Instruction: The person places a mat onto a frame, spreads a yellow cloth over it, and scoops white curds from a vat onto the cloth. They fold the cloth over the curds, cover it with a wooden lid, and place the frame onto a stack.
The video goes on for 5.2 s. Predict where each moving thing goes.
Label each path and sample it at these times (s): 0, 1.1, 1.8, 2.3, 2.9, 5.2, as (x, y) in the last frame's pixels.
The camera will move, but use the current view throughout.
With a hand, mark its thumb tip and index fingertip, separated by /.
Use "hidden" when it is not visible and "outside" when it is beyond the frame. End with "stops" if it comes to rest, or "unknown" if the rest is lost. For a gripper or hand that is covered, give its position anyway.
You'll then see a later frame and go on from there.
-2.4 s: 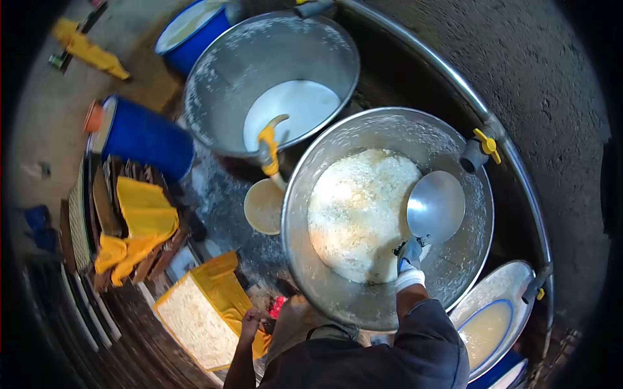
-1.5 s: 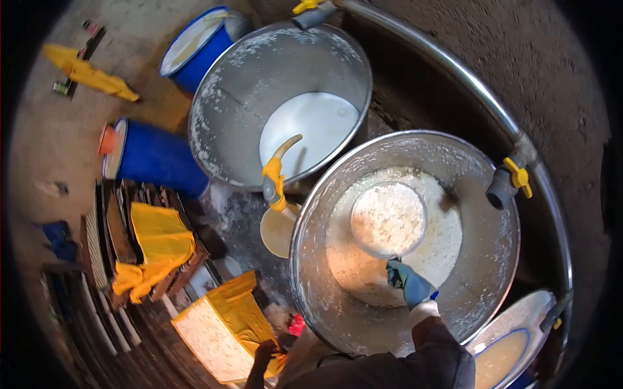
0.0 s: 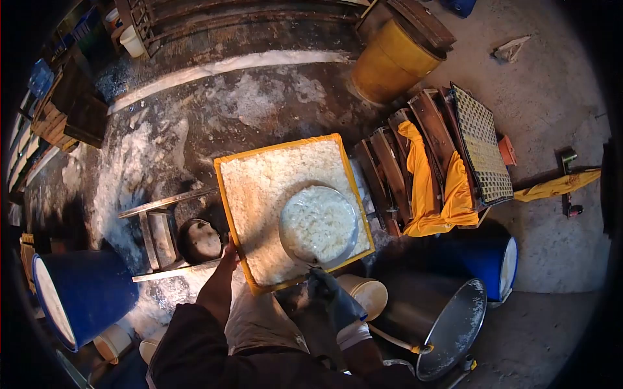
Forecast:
metal scoop: (318, 228) (419, 321) (387, 362) (389, 364) (389, 364) hidden
yellow cloth: (292, 214) (294, 215) (308, 241) (301, 244) (302, 290) (284, 207)
left hand: (231, 232)/(237, 238) (247, 292)/(248, 291) (277, 331)/(279, 325) (251, 343)/(247, 335) (198, 359)/(198, 338) (202, 136)/(203, 142)
right hand: (315, 266)/(314, 270) (407, 346)/(411, 343) (389, 374)/(393, 371) (315, 306)/(311, 303) (408, 309)/(405, 301) (336, 111)/(333, 111)

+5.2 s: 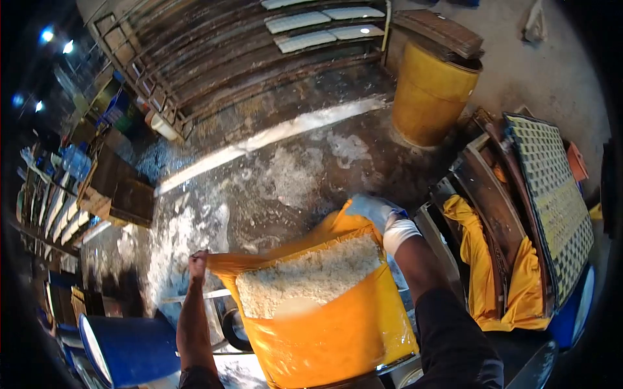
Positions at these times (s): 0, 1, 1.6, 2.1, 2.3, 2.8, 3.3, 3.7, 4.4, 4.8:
yellow cloth: (316, 311) (320, 326) (325, 321) (319, 325) (336, 333) (334, 338) (321, 343) stops
yellow and black woven mat: (553, 199) (553, 199) (553, 199) (553, 199) (553, 199) (553, 199) (553, 199) (558, 204) (484, 282) (330, 321)
left hand: (208, 251)/(211, 256) (235, 322)/(231, 313) (239, 309)/(238, 301) (226, 384)/(223, 377) (244, 388)/(243, 385) outside outside/(251, 383) (272, 386)/(271, 383) outside/(421, 385) (266, 376)/(270, 371)
right hand: (350, 208)/(348, 206) (383, 367)/(384, 364) (329, 364)/(326, 362) (406, 301)/(398, 299) (450, 311)/(444, 310) (449, 338)/(444, 339) (458, 353)/(456, 353) (565, 322)/(551, 326) (513, 367)/(510, 355) (423, 349)/(423, 341)

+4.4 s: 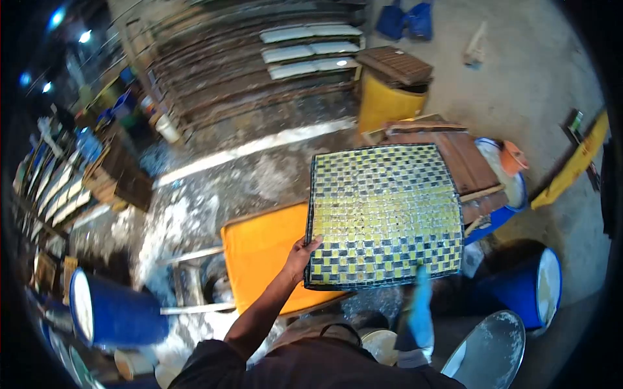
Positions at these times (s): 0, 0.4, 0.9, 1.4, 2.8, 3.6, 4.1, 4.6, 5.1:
yellow cloth: (273, 258) (273, 258) (273, 258) (273, 258) (302, 245) (282, 262) (267, 266) (281, 258) (296, 260)
yellow and black woven mat: (385, 214) (289, 254) (286, 261) (272, 224) stops
left hand: (319, 237)/(323, 237) (238, 278)/(241, 277) (238, 284)/(234, 278) (252, 266)/(247, 260) (265, 217)/(264, 214) (210, 293)/(219, 289) (271, 291)/(270, 284) (301, 253)/(299, 252) (306, 219)/(304, 225)
right hand: (415, 266)/(410, 258) (346, 260)/(346, 256) (334, 281)/(338, 280) (369, 302)/(369, 303) (310, 282)/(314, 277) (348, 326)/(352, 324) (337, 327)/(340, 325) (368, 356)/(367, 357) (410, 323)/(411, 325)

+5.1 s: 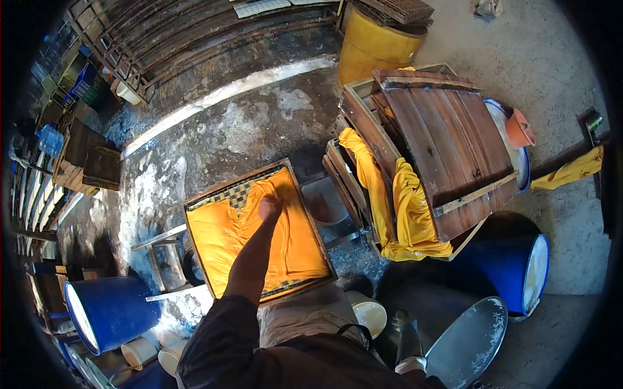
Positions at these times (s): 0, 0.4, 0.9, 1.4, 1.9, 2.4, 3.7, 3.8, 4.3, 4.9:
yellow cloth: (268, 238) (259, 235) (251, 238) (251, 238) (251, 238) (251, 238) hidden hidden hidden hidden
wooden plank lid: (448, 146) (448, 146) (448, 146) (452, 146) (452, 149) (356, 219) (245, 245) (240, 249) (244, 258) (244, 258)
yellow cloth: (414, 212) (414, 212) (414, 212) (414, 212) (414, 212) (414, 212) (414, 212) (414, 212) (414, 212) (426, 225)
left hand: (274, 193)/(272, 200) (250, 206)/(247, 204) (230, 236)/(230, 234) (339, 234)/(340, 232) (399, 179)/(384, 172) (255, 255)/(262, 250) (201, 286)/(203, 283) (201, 290)/(196, 286) (203, 292)/(194, 285) (209, 275)/(205, 265)
right hand: (396, 312)/(396, 311) (395, 307)/(397, 306) (406, 308)/(404, 307) (527, 179)/(530, 176) (522, 188)/(515, 191) (468, 269)/(458, 270) (326, 242)/(330, 242) (328, 249)/(333, 247) (396, 268)/(398, 265) (487, 213)/(478, 218)

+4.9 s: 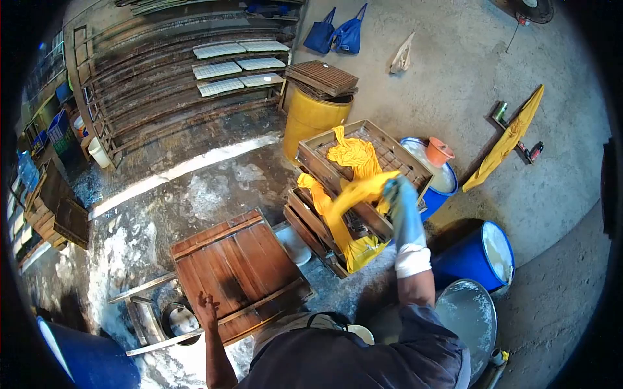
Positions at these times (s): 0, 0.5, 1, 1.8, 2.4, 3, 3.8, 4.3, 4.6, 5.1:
yellow cloth: (362, 192) (381, 189) (366, 219) (352, 229) (347, 232) (265, 287) (224, 295) stops
yellow cloth: (354, 154) (354, 154) (356, 174) (345, 190) (354, 192) (269, 234) (218, 251) stops
wooden frame with grid bottom: (366, 173) (368, 175) (371, 197) (359, 220) (353, 217) (278, 259) (232, 273) stops
left hand: (209, 293)/(201, 289) (215, 303)/(210, 298) (305, 255)/(308, 255) (301, 252)/(290, 252) (312, 202)/(305, 204) (219, 279)/(219, 280) (123, 242)/(114, 231) unknown
right hand: (396, 177)/(392, 181) (382, 226)/(388, 216) (332, 247)/(341, 241) (343, 173)/(344, 176) (418, 204)/(417, 199) (353, 229)/(359, 232) (284, 238)/(286, 234) unknown

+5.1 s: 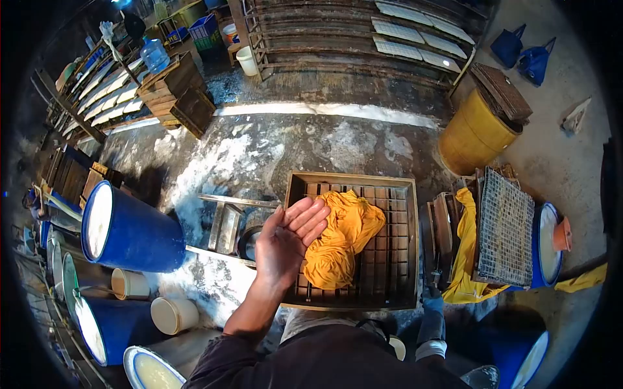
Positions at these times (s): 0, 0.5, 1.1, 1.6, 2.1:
left hand: (280, 207)/(310, 199) (296, 211)/(325, 201) (279, 216)/(280, 218) (293, 217)/(300, 219) (290, 217)/(299, 221)
right hand: (426, 286)/(425, 284) (428, 289)/(427, 288) (425, 278)/(424, 277) (413, 251)/(408, 250) (412, 253)/(408, 250)

